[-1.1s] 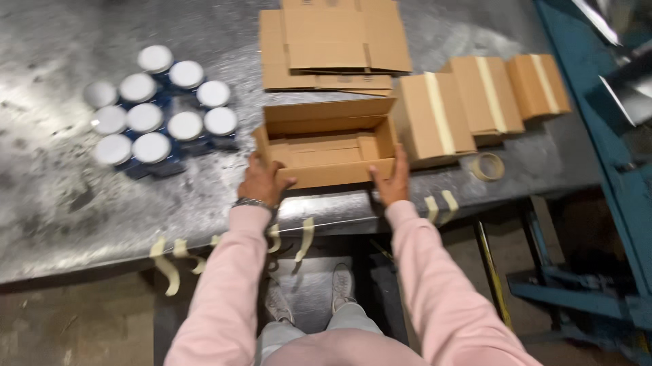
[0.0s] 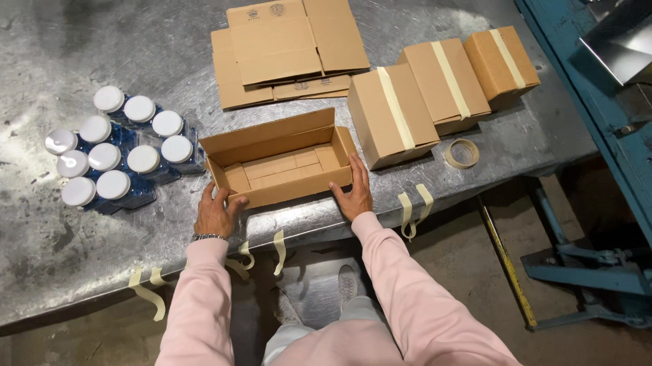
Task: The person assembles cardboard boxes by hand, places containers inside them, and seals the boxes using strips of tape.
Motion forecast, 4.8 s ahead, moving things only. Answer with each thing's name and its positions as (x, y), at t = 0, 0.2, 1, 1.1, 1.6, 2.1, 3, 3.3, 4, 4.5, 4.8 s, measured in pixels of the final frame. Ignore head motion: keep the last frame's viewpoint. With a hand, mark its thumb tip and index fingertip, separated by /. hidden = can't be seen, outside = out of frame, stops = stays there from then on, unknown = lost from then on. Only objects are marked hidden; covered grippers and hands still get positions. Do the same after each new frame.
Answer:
strip of masking tape: (405, 213) (405, 213) (405, 213) (405, 213) (401, 220) (397, 223) (409, 230) (323, 199) (285, 183) (293, 164) (302, 174)
left hand: (245, 198)/(234, 197) (245, 194)/(235, 193) (245, 200)/(230, 196) (243, 198)/(226, 194) (239, 197)/(221, 203) (240, 199)/(224, 205) (243, 199)/(225, 203) (245, 202)/(230, 195) (270, 195)/(266, 170) (255, 189)/(264, 173) (261, 203)/(259, 181)
right hand: (329, 184)/(350, 154) (335, 184)/(352, 157) (352, 187)/(369, 165) (365, 193)/(381, 174) (415, 236)/(416, 229) (404, 248)/(407, 246) (417, 221)/(438, 215) (334, 196)/(338, 180) (289, 171)/(291, 164) (320, 147)/(320, 149) (326, 150)/(328, 146)

